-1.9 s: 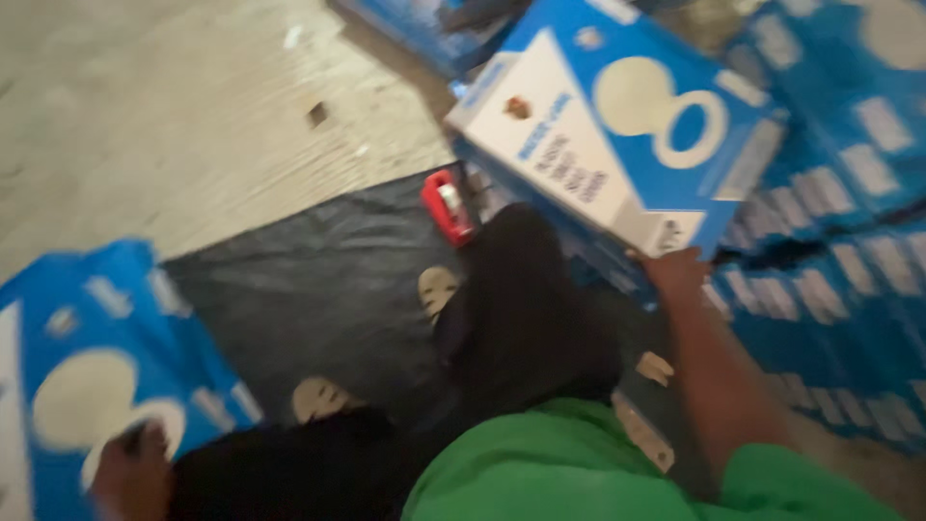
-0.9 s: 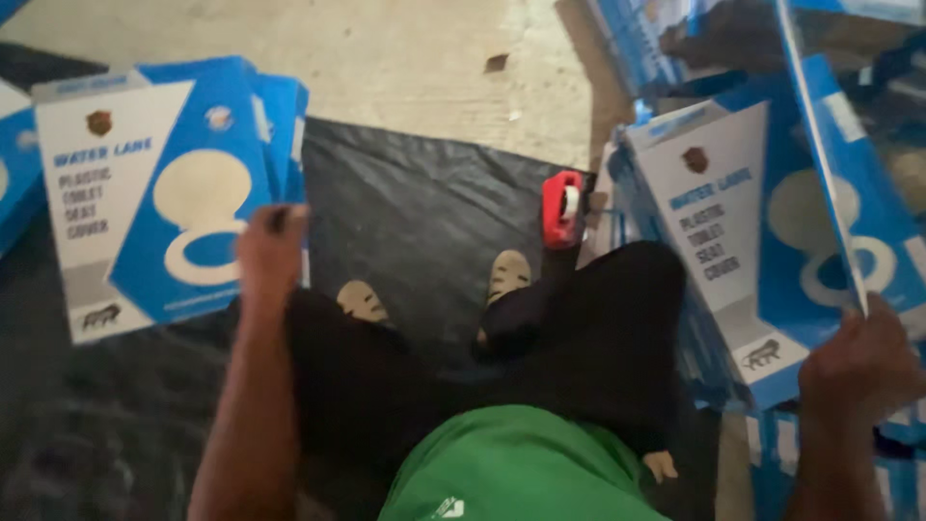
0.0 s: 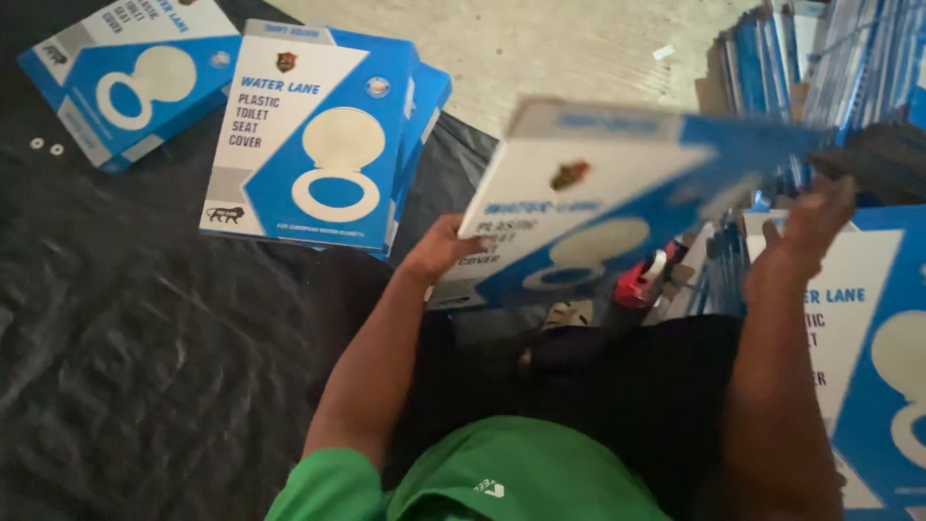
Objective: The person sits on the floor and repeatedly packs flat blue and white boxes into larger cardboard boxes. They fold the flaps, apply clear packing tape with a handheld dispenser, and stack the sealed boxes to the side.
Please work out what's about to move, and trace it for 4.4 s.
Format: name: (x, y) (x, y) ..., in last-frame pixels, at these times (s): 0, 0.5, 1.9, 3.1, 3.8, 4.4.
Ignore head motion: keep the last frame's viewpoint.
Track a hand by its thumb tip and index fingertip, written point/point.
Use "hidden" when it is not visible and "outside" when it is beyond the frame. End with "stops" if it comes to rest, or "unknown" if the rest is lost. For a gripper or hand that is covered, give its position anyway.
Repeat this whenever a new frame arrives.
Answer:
blue and white toilet seat cover box: (615, 203) (582, 209) (572, 206) (552, 182) (631, 136) (554, 213)
left hand: (486, 246)/(493, 233) (460, 177)/(436, 151) (470, 158)/(422, 138) (497, 212)/(483, 168) (412, 192)/(368, 190) (428, 139)/(393, 127)
right hand: (808, 193)/(848, 183) (771, 205)/(757, 198) (714, 218)/(741, 205) (596, 189)/(628, 144) (752, 228)/(749, 216) (693, 216)/(737, 197)

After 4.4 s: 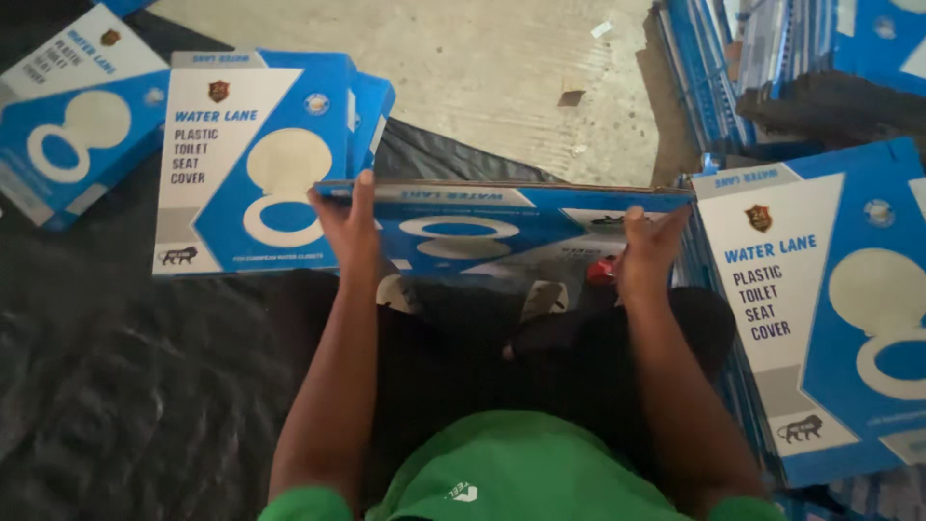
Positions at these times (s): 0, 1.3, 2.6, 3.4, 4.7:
blue and white toilet seat cover box: (499, 229) (510, 229) (515, 236) (496, 225) (481, 224)
left hand: (363, 177)/(329, 168) (389, 214)/(378, 200) (437, 212)/(436, 200) (467, 217)/(476, 193) (446, 137)/(450, 132)
right hand: (631, 213)/(670, 188) (585, 202)/(682, 195) (585, 225)/(685, 222) (564, 225)/(635, 202) (472, 332)/(484, 315)

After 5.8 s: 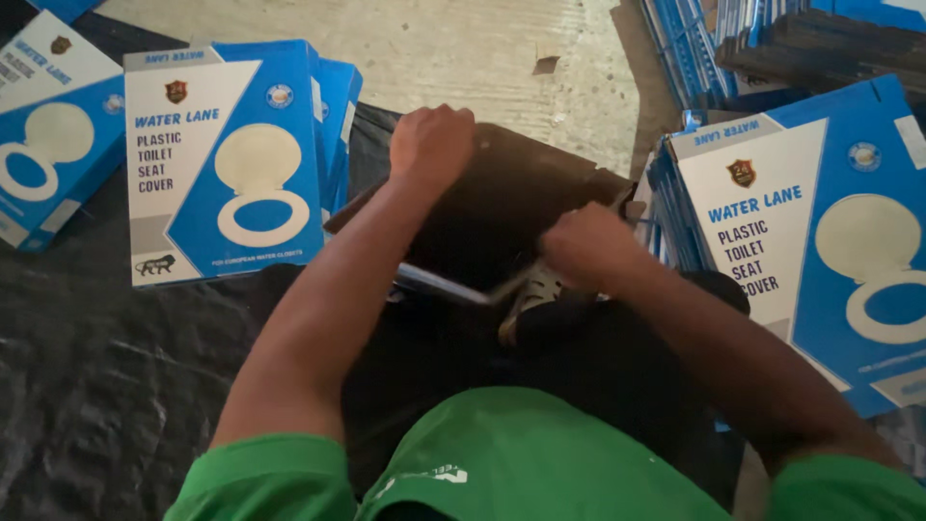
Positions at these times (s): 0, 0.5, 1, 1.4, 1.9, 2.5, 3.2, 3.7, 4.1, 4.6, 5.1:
blue and white toilet seat cover box: (485, 214) (475, 212) (441, 219) (456, 217) (456, 192) (448, 180) (448, 177) (453, 176) (461, 176) (485, 173) (478, 171)
left hand: (471, 137)/(460, 136) (441, 157)/(433, 132) (346, 241)/(287, 215) (363, 234)/(310, 183) (341, 224)/(308, 176) (327, 209)/(329, 187) (328, 194)/(329, 172) (329, 188)/(336, 181) (447, 191)/(390, 170) (505, 187)/(488, 116) (508, 194)/(488, 113)
right hand: (568, 260)/(572, 260) (529, 239)/(546, 243) (483, 258)/(505, 171) (400, 221)/(391, 203) (392, 171)/(397, 159) (369, 137)/(401, 144) (533, 224)/(539, 166) (540, 177)/(583, 162) (541, 185)/(582, 167) (580, 139)/(613, 126) (603, 152)/(626, 148)

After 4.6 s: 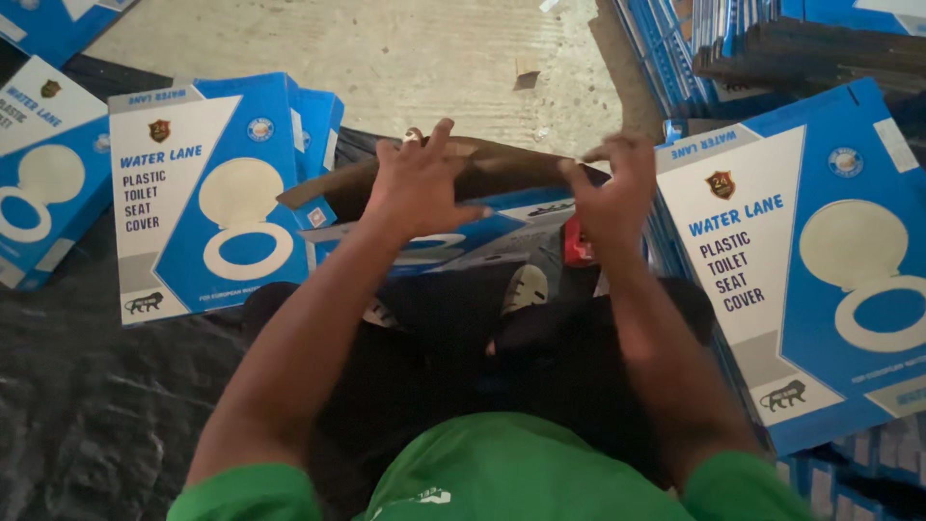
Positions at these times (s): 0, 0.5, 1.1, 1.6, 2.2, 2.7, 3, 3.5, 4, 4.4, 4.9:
blue and white toilet seat cover box: (466, 203) (460, 201) (463, 197) (452, 192) (438, 190) (434, 184) (432, 183) (437, 198) (435, 195) (444, 198) (441, 205)
left hand: (485, 216)/(467, 148) (488, 223)/(468, 145) (499, 178)/(471, 128) (509, 147)/(502, 132) (519, 142)/(509, 92) (339, 236)/(297, 164) (344, 234)/(308, 185) (322, 228)/(308, 209) (337, 224)/(317, 203) (326, 218)/(308, 198) (326, 206)/(295, 203)
right hand: (556, 169)/(587, 156) (580, 179)/(603, 175) (584, 184)/(607, 172) (577, 190)/(602, 172) (554, 183)/(565, 172) (567, 199)/(577, 153) (558, 191)/(566, 159) (555, 190)/(573, 168) (565, 182)/(577, 152) (576, 184)/(576, 168) (557, 175)/(593, 150)

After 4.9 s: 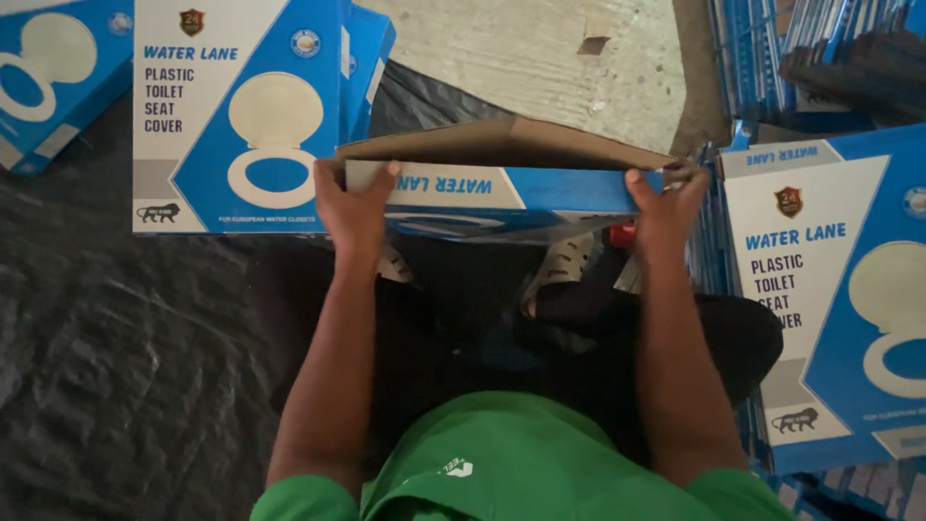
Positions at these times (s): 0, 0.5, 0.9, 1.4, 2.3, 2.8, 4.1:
left hand: (394, 163)/(359, 155) (501, 208)/(508, 167) (494, 202)/(497, 161) (489, 205)/(494, 169) (468, 171)/(459, 133) (459, 158)/(458, 145) (438, 199)/(441, 131)
right hand: (630, 170)/(670, 151) (609, 169)/(650, 128) (556, 203)/(561, 128) (518, 219)/(531, 146) (516, 178)/(533, 154) (525, 183)/(519, 151) (559, 209)/(580, 154)

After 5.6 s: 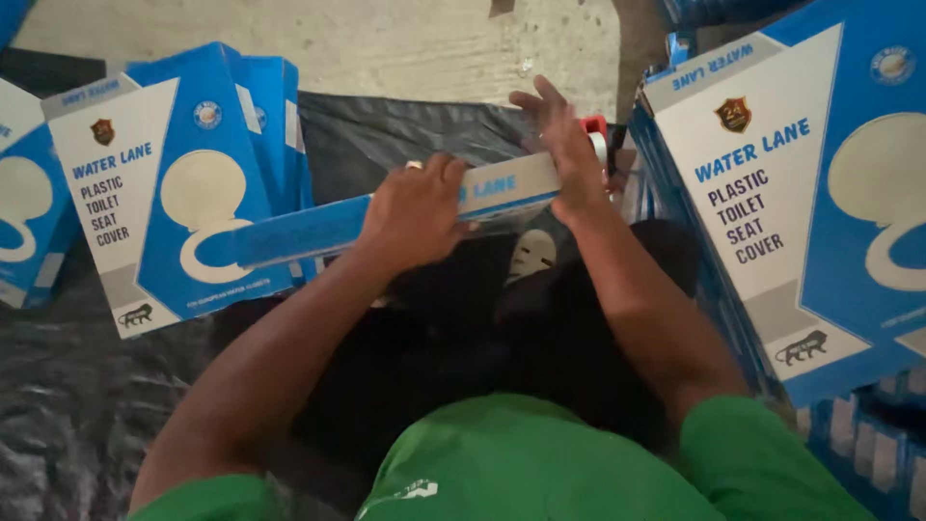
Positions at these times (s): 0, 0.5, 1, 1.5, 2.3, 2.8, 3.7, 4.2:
blue and white toilet seat cover box: (412, 214) (414, 218) (400, 221) (406, 202) (380, 192) (389, 169) (408, 151) (405, 158)
left hand: (477, 232)/(464, 173) (474, 217)/(472, 169) (475, 193)/(476, 164) (457, 199)/(451, 131) (463, 174)/(462, 110) (457, 167)/(468, 112) (449, 172)/(462, 111) (448, 174)/(458, 114)
right hand: (563, 126)/(536, 92) (512, 188)/(500, 134) (517, 207)/(500, 155) (504, 178)/(480, 123) (489, 155)/(470, 103) (607, 193)/(593, 190) (562, 211)/(582, 196) (571, 187)/(580, 183)

